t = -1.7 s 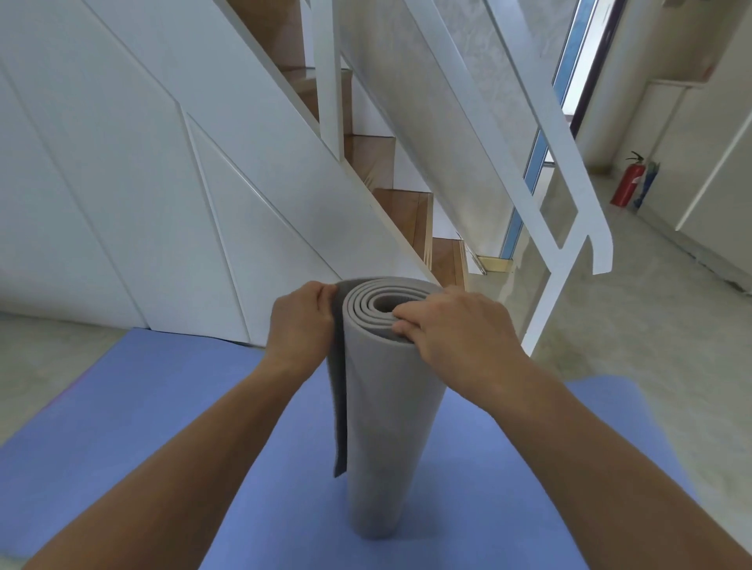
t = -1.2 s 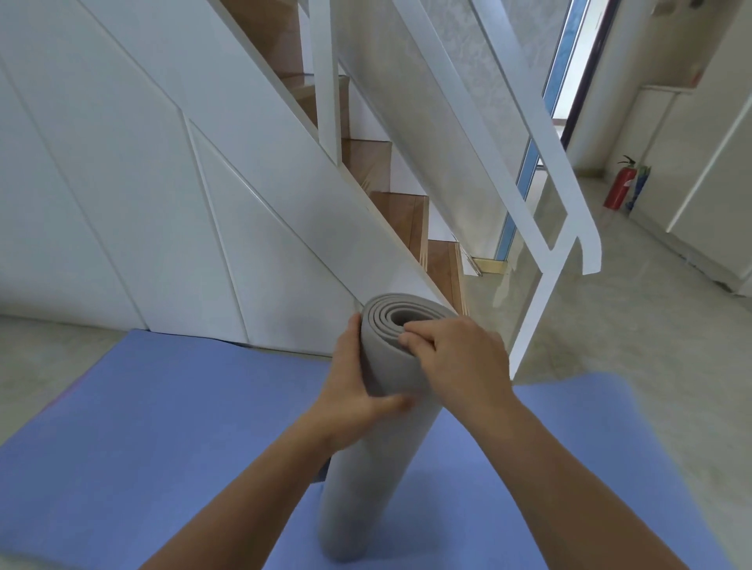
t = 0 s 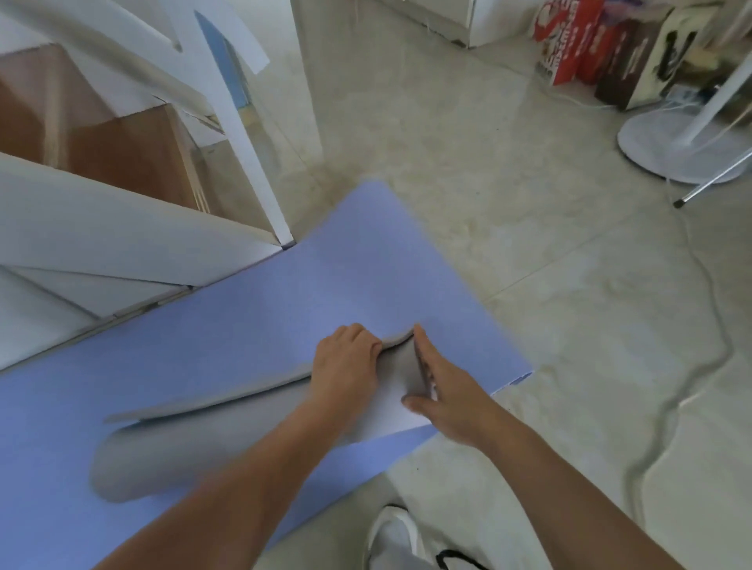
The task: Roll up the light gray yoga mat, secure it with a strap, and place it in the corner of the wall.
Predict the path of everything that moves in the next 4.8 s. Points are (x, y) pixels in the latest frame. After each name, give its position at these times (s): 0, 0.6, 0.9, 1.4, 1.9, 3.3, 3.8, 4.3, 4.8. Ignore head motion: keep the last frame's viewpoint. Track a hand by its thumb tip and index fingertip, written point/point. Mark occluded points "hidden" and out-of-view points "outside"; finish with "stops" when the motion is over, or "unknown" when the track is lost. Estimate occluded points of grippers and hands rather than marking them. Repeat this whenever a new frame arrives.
light gray yoga mat: (261, 425) (264, 432) (254, 423) (256, 417) (177, 359) outside outside outside outside
black elastic strap: hidden (465, 566) (465, 566) (456, 530) (294, 359) hidden hidden hidden hidden
left hand: (373, 342)/(374, 358) (326, 480)/(331, 399) (310, 475)/(322, 403) (308, 468)/(322, 397) (193, 403)/(150, 321) outside outside outside outside
right hand: (405, 395)/(418, 323) (435, 449)/(432, 399) (450, 490)/(464, 463) (466, 522)/(468, 524) (326, 324)/(334, 323) outside outside outside outside

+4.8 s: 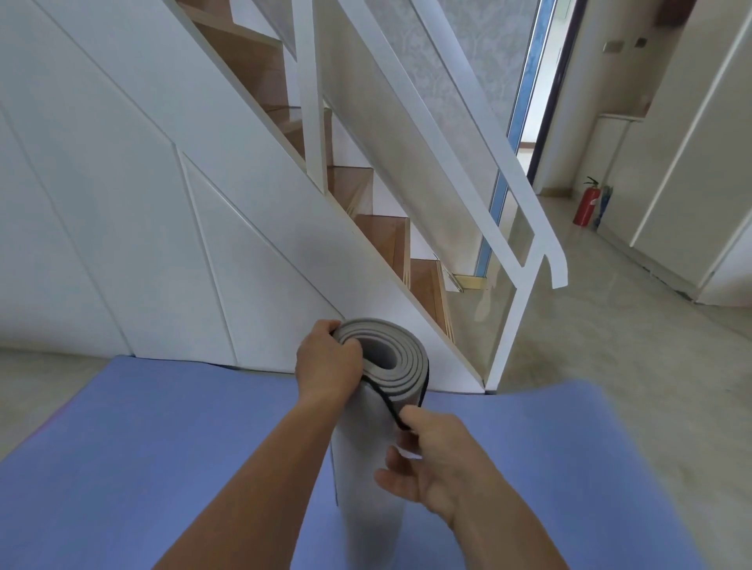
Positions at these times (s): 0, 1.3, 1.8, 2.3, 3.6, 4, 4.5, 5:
light gray yoga mat: (371, 441) (382, 444) (384, 451) (388, 456) (378, 446) (387, 444) (387, 426) (401, 410)
black elastic strap: (391, 405) (396, 422) (399, 419) (409, 426) (385, 404) (392, 422) (383, 486) (399, 458)
left hand: (347, 343)/(340, 322) (377, 350)/(369, 351) (374, 338)/(359, 341) (365, 346)/(362, 359) (330, 406)/(330, 404) (330, 410)/(336, 411) (333, 457)/(332, 458) (361, 447)/(380, 426)
right hand: (389, 424)/(382, 427) (431, 407)/(444, 404) (448, 348)/(442, 371) (409, 346)/(438, 346) (445, 346)/(417, 366) (442, 407)/(446, 411) (426, 467)/(432, 465) (431, 436)/(424, 422)

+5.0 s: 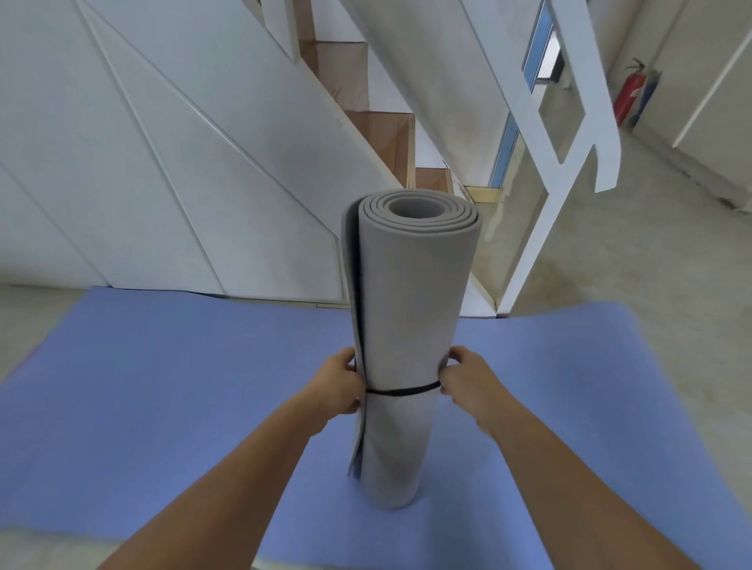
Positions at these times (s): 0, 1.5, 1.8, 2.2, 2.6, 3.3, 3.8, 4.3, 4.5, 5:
light gray yoga mat: (404, 347) (394, 368) (367, 366) (291, 465) (248, 471) (247, 480) (256, 358) outside hidden hidden
black elastic strap: (402, 391) (390, 432) (370, 415) (321, 461) (321, 461) (321, 461) (321, 461) (56, 400) outside outside
left hand: (356, 391)/(378, 365) (357, 425)/(375, 388) (293, 414)/(317, 394) (229, 431)/(242, 436) (150, 352)/(155, 400) (152, 304)/(199, 334) (227, 265)/(223, 269) outside unknown
right hand: (441, 376)/(433, 359) (421, 438)/(411, 381) (429, 370)/(400, 363) (235, 315)/(298, 229) (122, 419)/(151, 272) (122, 443)/(186, 271) (242, 246)/(237, 190) outside unknown

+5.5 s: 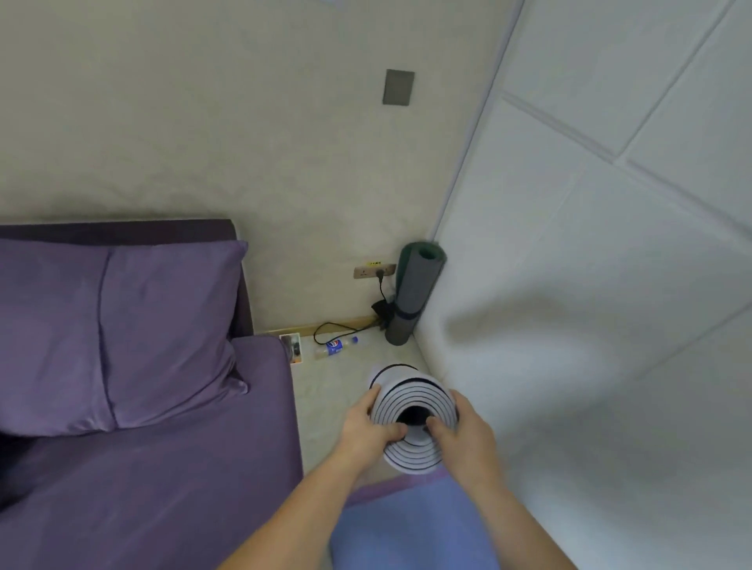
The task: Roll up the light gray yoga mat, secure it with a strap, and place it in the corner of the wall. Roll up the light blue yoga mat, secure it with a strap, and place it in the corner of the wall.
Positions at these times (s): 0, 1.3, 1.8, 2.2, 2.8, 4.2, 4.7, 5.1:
light gray yoga mat: (411, 418) (405, 297) (389, 286) (389, 284) (378, 293) (378, 293) hidden hidden
black elastic strap: (392, 365) hidden (376, 311) (378, 308) (375, 306) (375, 306) hidden hidden
left hand: (410, 434)/(386, 390) (390, 273)/(379, 271) (382, 254)/(377, 257) (387, 252)/(373, 257) (354, 248)/(354, 251) outside unknown
right hand: (432, 420)/(437, 396) (400, 270)/(403, 267) (393, 258)/(398, 260) (394, 254)/(403, 260) (389, 243)/(391, 245) outside unknown

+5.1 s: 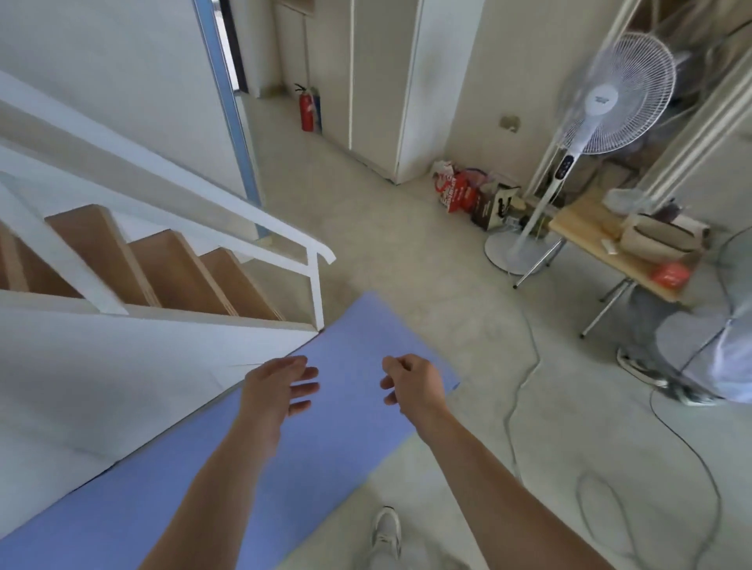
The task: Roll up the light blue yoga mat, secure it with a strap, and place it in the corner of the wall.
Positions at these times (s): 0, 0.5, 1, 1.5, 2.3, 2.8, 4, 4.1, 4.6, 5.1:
light blue yoga mat: (294, 441) (294, 441) (294, 441) (346, 396) (355, 414) (380, 413) (387, 427) (384, 437) (357, 513) (381, 527)
left hand: (304, 361)/(308, 362) (383, 317)/(386, 316) (415, 318)/(417, 317) (393, 359)/(394, 359) (397, 370)/(399, 369) (405, 386)/(402, 353) (403, 402)/(402, 385) (387, 423)/(385, 400) (399, 495)/(391, 486) (438, 535)/(409, 519)
right hand: (388, 359)/(386, 375) (451, 322)/(449, 334) (446, 337)/(447, 344) (424, 369)/(436, 361) (423, 378)/(433, 362) (431, 388)/(422, 383) (431, 402)/(428, 391) (433, 411)/(429, 400) (432, 493)/(432, 475) (440, 509)/(444, 498)

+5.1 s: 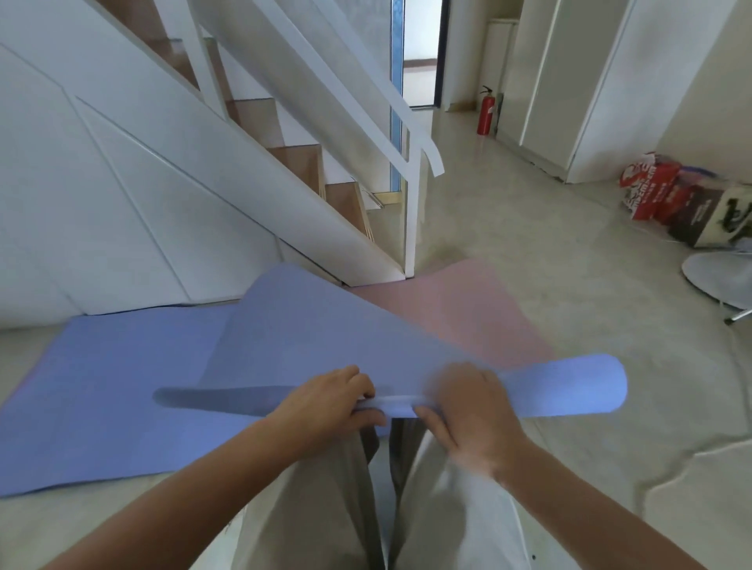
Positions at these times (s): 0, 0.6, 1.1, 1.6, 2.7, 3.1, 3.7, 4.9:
light blue yoga mat: (311, 358) (313, 365) (319, 353) (321, 351) (292, 342) (284, 337) (280, 340) (285, 351)
left hand: (389, 417)/(366, 397) (394, 417)/(381, 409) (382, 435)/(368, 413) (384, 432)/(370, 418) (364, 374)/(366, 366) (358, 394)/(343, 400) (372, 376)/(362, 368) (369, 378)/(341, 378)
right hand: (421, 404)/(439, 403) (437, 403)/(456, 411) (430, 369)/(452, 386) (446, 399)/(450, 408) (413, 373)/(441, 360) (427, 364)/(450, 364) (410, 376)/(433, 362) (431, 387)/(431, 375)

